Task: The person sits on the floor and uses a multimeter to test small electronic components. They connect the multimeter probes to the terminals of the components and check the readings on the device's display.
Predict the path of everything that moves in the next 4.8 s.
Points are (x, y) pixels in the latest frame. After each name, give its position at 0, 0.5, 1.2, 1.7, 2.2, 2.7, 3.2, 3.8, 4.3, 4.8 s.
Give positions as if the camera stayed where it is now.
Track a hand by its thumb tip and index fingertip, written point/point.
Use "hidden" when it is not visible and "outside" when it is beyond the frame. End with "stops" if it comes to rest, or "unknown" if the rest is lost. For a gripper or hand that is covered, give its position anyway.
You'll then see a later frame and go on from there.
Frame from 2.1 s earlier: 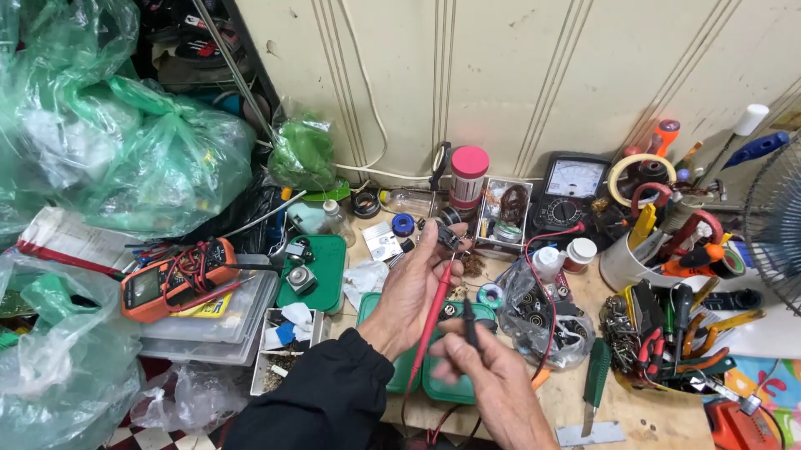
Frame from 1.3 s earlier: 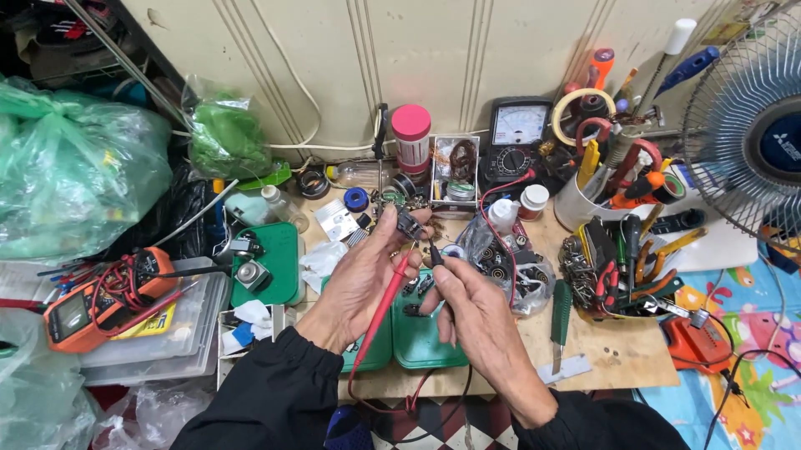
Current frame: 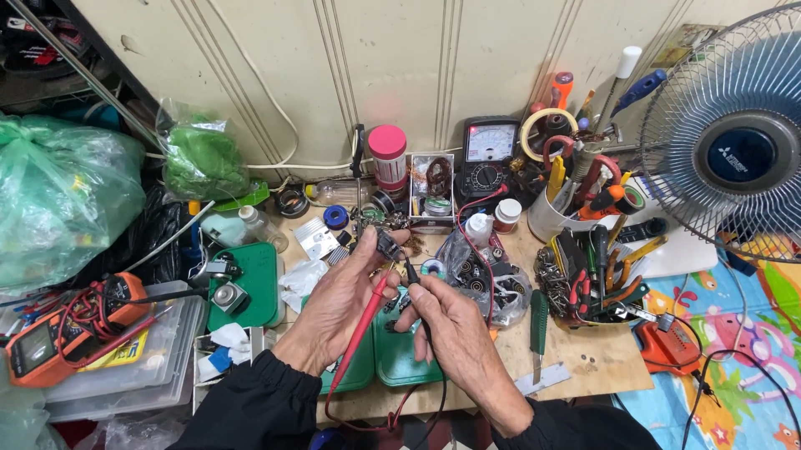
black multimeter probe: (414, 280) (415, 282) (417, 281) (415, 281) (414, 280) (415, 282) (405, 287) (411, 290) (412, 296) (424, 303)
left hand: (367, 233)/(404, 235) (366, 234)/(404, 234) (366, 231)/(404, 234) (365, 232)/(402, 234) (365, 233)/(402, 235) (365, 233)/(402, 234) (365, 234)/(398, 235) (374, 241)/(401, 249) (380, 247)/(401, 260) (400, 277)/(411, 262)
right hand: (418, 291)/(402, 286) (419, 290)/(403, 291) (422, 291)/(406, 292) (420, 292)/(403, 293) (419, 294)/(403, 292) (420, 294)/(404, 289) (409, 306)/(399, 293) (414, 305)/(410, 295) (417, 307)/(414, 299) (421, 306)/(416, 300)

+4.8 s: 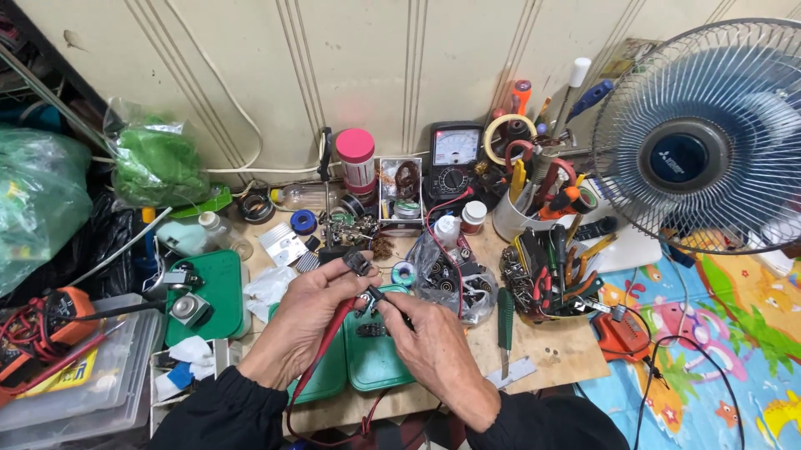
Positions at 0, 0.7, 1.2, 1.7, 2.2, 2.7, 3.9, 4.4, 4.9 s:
small black switch component: (357, 262) (348, 259) (345, 267) (349, 277) stops
black multimeter probe: (389, 306) (395, 318) (391, 325) (387, 328) stops
left hand: (364, 281)/(375, 266) (354, 276)/(363, 261) (348, 284)/(356, 261) (350, 297)/(358, 267) stops
right hand: (386, 310)/(380, 304) (438, 239)/(432, 243) (469, 185)/(471, 184) (485, 182)/(488, 175) (484, 178)/(486, 174) (483, 177)/(486, 172) (480, 174)/(486, 173) stops

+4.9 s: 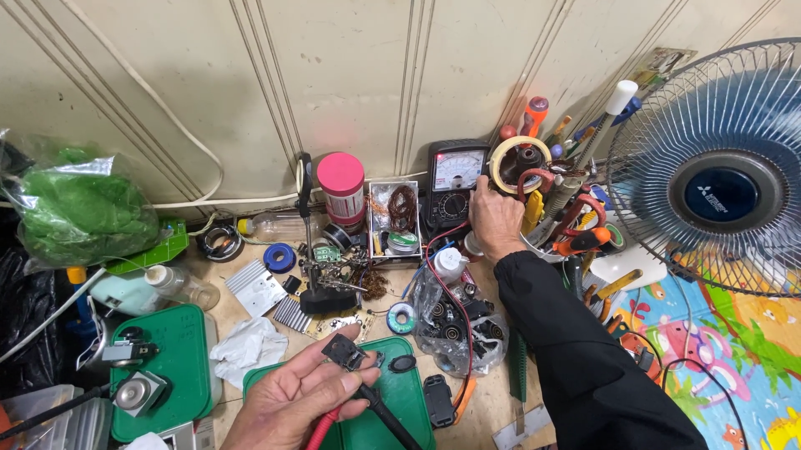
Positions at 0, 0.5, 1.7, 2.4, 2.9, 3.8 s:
small black switch component: (344, 352) (353, 322) (340, 331) (302, 313) (287, 323) (273, 324)
red multimeter probe: (322, 430) (320, 421) (309, 428) (304, 418) (326, 418) (329, 413)
black multimeter probe: (392, 420) (407, 398) (367, 376) (349, 419) (363, 402) (364, 401)
left hand: (347, 381)/(353, 334) (358, 352)/(369, 303) (345, 344)/(353, 334) (308, 328)/(323, 320) (288, 338)/(289, 332) (282, 336)/(292, 327)
right hand: (476, 193)/(486, 190) (430, 346)/(407, 319) (380, 388)/(366, 342) (319, 437)/(319, 421) (333, 432)/(330, 390) (336, 430)/(333, 387)

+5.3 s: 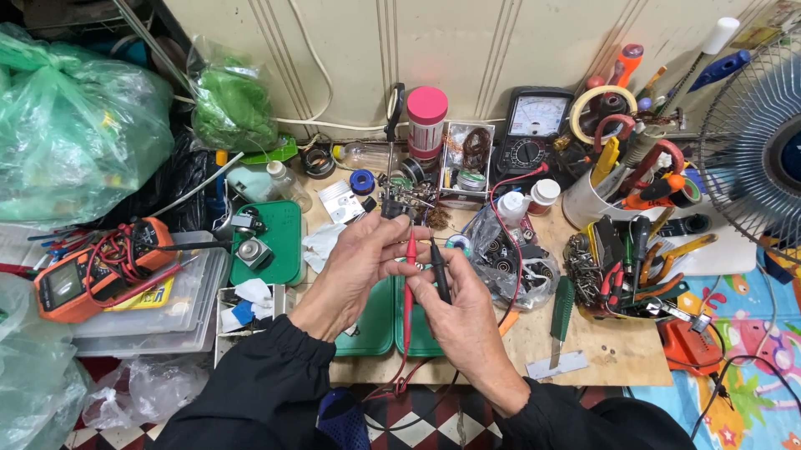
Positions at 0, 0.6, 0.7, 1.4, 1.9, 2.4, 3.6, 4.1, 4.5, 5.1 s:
small black switch component: (394, 210) (399, 216) (400, 216) (410, 223) stops
black multimeter probe: (441, 274) (454, 237) (449, 239) (460, 280) stops
left hand: (401, 221)/(403, 227) (410, 223)/(414, 234) (412, 228)/(417, 235) (418, 239)/(422, 250) (416, 242)/(421, 251) (414, 238)/(422, 248) (414, 235)/(419, 250) (413, 236)/(424, 247) (416, 239)/(420, 241) (397, 238)/(395, 220)
right hand: (414, 286)/(414, 261) (462, 237)/(448, 214) (458, 240)/(443, 216) (453, 247)/(438, 225) (452, 251)/(437, 229) stops

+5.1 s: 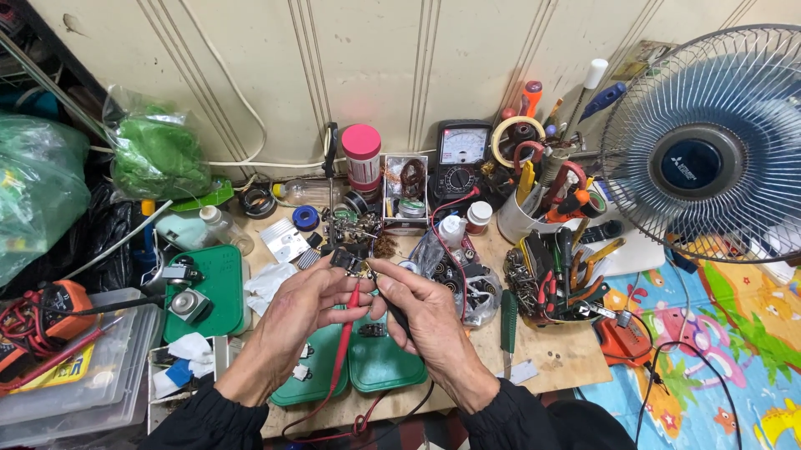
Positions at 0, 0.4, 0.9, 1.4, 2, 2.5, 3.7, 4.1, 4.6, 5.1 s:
red multimeter probe: (345, 333) (346, 332) (338, 334) (343, 334) (341, 338) (342, 338) (395, 252) (333, 235) (322, 251) (325, 254)
black multimeter probe: (397, 312) (400, 313) (395, 315) (391, 318) (393, 320) (393, 320) (402, 275) (326, 258) (310, 275) (313, 277)
left hand: (332, 275)/(332, 256) (334, 269)/(344, 261) (335, 263)/(350, 259) (341, 269)/(351, 280) (342, 271)/(348, 282) (342, 271)/(347, 283) (355, 258)/(378, 259) (315, 259)/(339, 270) (300, 272)/(326, 285) (299, 271)/(330, 281)
right hand: (386, 285)/(372, 262) (385, 282)/(374, 260) (375, 292)/(367, 264) (377, 293)/(362, 277) (377, 293)/(360, 280) (378, 293)/(360, 281) (399, 242)/(386, 235) (452, 174)/(457, 169) (482, 175)/(496, 160) (485, 175)/(493, 167)

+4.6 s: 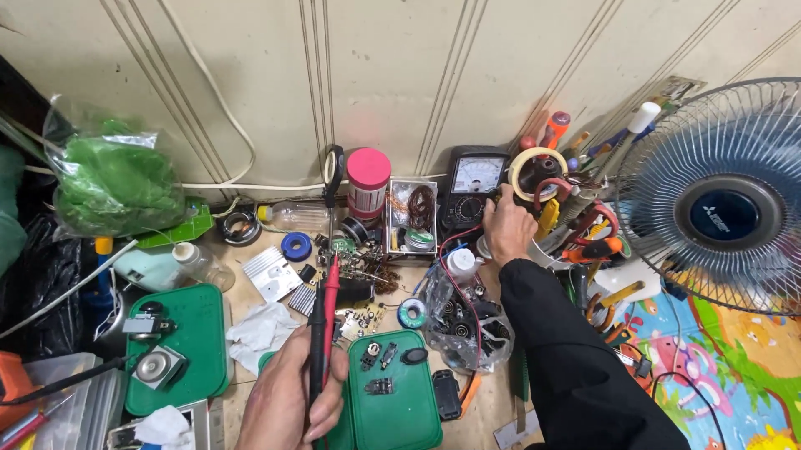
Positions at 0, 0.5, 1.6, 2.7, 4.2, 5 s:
red multimeter probe: (330, 306) (333, 308) (330, 307) (389, 290) (417, 394) (414, 387)
black multimeter probe: (317, 337) (320, 337) (315, 337) (363, 310) (439, 432) (430, 424)
left hand: (305, 334)/(337, 348) (303, 331)/(339, 340) (300, 333)/(333, 339) (367, 323)/(375, 309) (360, 313)/(365, 294) (377, 306)/(373, 271)
right hand: (491, 203)/(505, 188) (493, 204)/(502, 195) (494, 204)/(503, 196) (389, 318)/(380, 295) (419, 386)/(409, 396) (415, 372)/(400, 372)

